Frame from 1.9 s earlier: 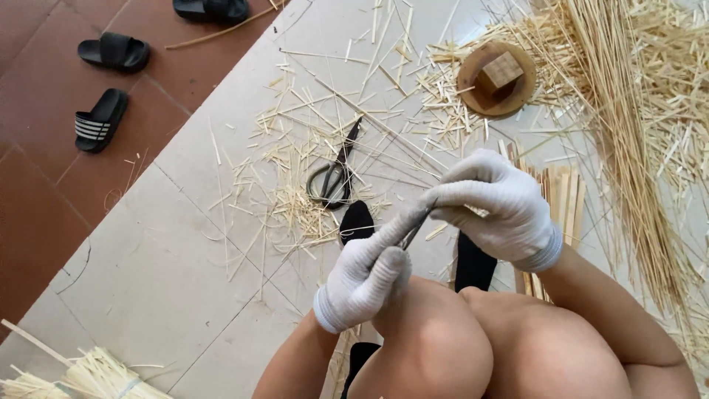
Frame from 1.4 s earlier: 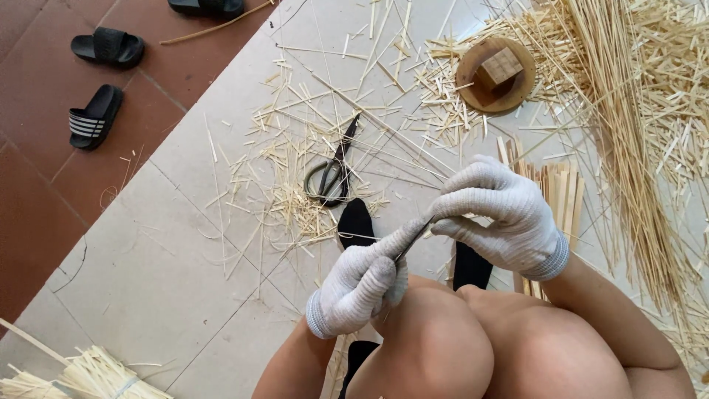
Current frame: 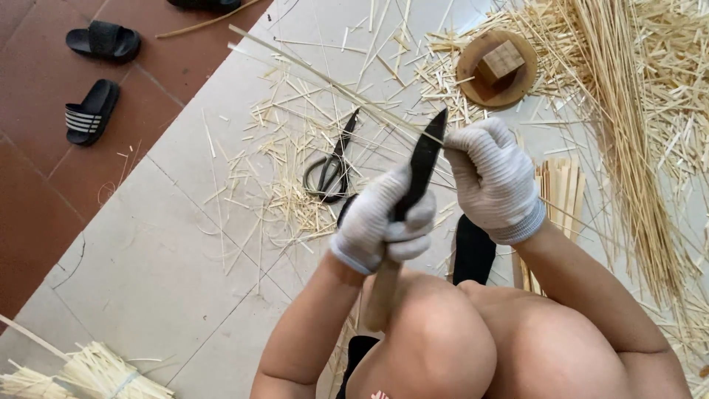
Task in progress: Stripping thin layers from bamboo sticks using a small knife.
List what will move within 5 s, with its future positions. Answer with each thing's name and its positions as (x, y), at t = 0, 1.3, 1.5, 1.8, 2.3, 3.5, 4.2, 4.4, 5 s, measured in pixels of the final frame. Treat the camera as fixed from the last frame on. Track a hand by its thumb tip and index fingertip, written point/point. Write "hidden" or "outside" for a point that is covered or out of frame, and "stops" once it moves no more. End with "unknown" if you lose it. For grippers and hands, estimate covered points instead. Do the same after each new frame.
black-bladed knife with wooden handle: (405, 216) (379, 206) (404, 218) (388, 208) (399, 218) (379, 213) (397, 232) (395, 249) (411, 257)
long thin bamboo strip: (393, 120) (376, 116) (358, 97) (340, 84) (323, 81) hidden hidden (549, 103) (556, 113)
left hand: (407, 162)/(425, 174) (371, 147)/(396, 150) (410, 162)/(432, 156) (383, 148)/(407, 157) (404, 162)/(421, 163) (381, 160)/(401, 171) (385, 188)/(431, 194) (391, 234)/(424, 191) (408, 262)/(434, 211)
right hand: (448, 148)/(447, 141) (458, 153)/(459, 149) (451, 152)/(452, 144) (452, 158)/(453, 153) (450, 158)/(451, 151) (664, 225)/(672, 225) (444, 225)/(445, 229) (443, 205)/(445, 216) (444, 207)/(444, 197)

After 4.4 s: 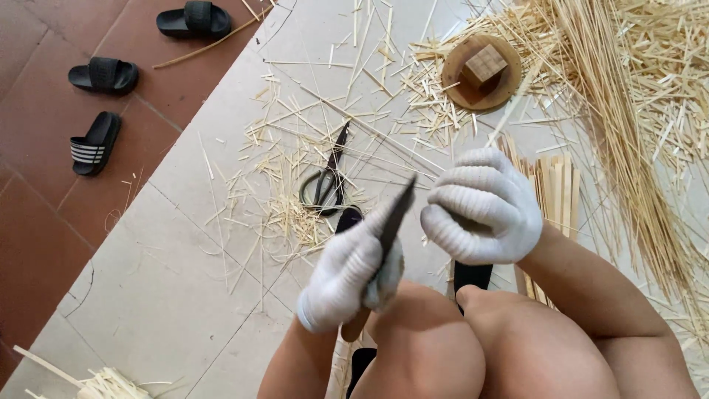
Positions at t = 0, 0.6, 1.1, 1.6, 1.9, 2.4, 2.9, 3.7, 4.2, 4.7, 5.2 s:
black-bladed knife with wooden handle: (380, 255) (396, 261) (391, 259) (352, 255) (358, 234) (352, 245) (341, 223) (380, 225) (391, 236) (389, 237) (388, 231)
long thin bamboo strip: (515, 100) (525, 108) (514, 118) (485, 177) (474, 176) (467, 173) (447, 150) (328, 102) (323, 114) (289, 121) (310, 123)
left hand: (372, 241)/(407, 195) (392, 266)/(419, 214) (383, 261)/(413, 220) (349, 245)/(355, 196) (340, 232)/(381, 195) (333, 207)/(379, 174) (345, 176)/(350, 162) (397, 205)/(401, 173) (410, 215)/(413, 176) (410, 209)/(412, 185) (401, 204)/(406, 186)
right hand: (426, 207)/(425, 219) (429, 209)/(426, 199) (426, 214)/(416, 203) (436, 197)/(425, 191) (432, 193)/(422, 183) (433, 180)/(431, 172) (471, 139)/(477, 138) (432, 192)/(416, 183) (436, 205)/(426, 200) (437, 209)/(428, 202) (454, 225)/(444, 218)

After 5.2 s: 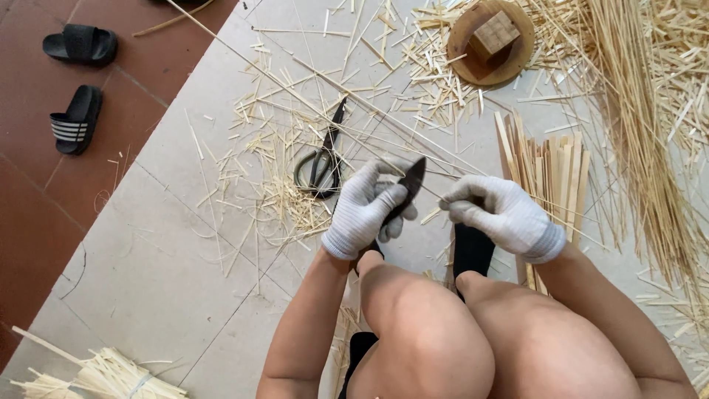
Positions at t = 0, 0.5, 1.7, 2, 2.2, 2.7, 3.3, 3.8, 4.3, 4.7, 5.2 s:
black-bladed knife with wooden handle: (388, 217) (338, 191) (364, 212) (406, 230) (387, 222) (406, 228) (349, 199) (388, 214) (288, 194) (358, 218) (400, 229)
long thin bamboo strip: (305, 102) (287, 115) (284, 119) (272, 106) (284, 103) (290, 105) (296, 119) (307, 123) (492, 225) (407, 147) (308, 126)
left hand: (401, 190)/(406, 170) (342, 155)/(339, 141) (373, 178)/(371, 165) (423, 208)/(424, 188) (399, 195)/(403, 176) (424, 205)/(428, 186) (354, 157)/(357, 146) (404, 191)/(409, 180) (276, 148)/(280, 144) (367, 180)/(371, 159) (417, 207)/(421, 187)
right hand: (455, 210)/(445, 203) (491, 234)/(479, 224) (489, 236)/(479, 228) (445, 205)/(434, 197) (448, 215)/(441, 210) (454, 212)/(447, 205) (488, 230)/(481, 224) (448, 207)/(441, 203) (532, 241)/(523, 238) (482, 206)/(477, 194) (440, 209)/(434, 201)

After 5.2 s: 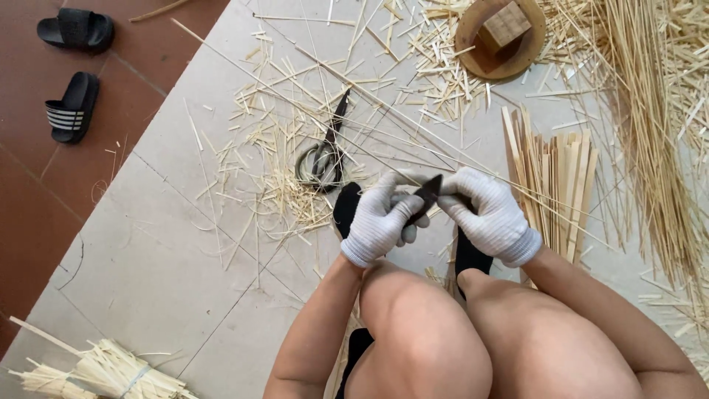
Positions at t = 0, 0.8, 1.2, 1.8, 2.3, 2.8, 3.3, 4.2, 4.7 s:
black-bladed knife with wooden handle: (401, 222) (357, 203) (293, 184) (287, 226) (326, 195) (289, 188) (234, 215) (395, 240) (397, 237)
long thin bamboo strip: (308, 114) (397, 173) (499, 245) hidden hidden hidden hidden hidden hidden
long thin bamboo strip: hidden hidden hidden hidden (379, 114) (319, 137) (318, 153) (546, 96) (538, 107)
left hand: (419, 200)/(424, 180) (370, 162)/(374, 161) (278, 136)/(290, 128) (276, 189)/(289, 182) (313, 170)/(340, 185) (268, 165)/(290, 162) (204, 192)/(219, 160) (395, 246)/(419, 189) (398, 238)/(425, 193)
right hand: (443, 202)/(437, 193) (496, 238)/(487, 231) (550, 266)/(540, 262) (558, 110)/(554, 98) (454, 170)/(450, 166) (539, 175)/(538, 168) (605, 148)/(624, 138) (452, 179)/(460, 180) (436, 186)/(442, 181)

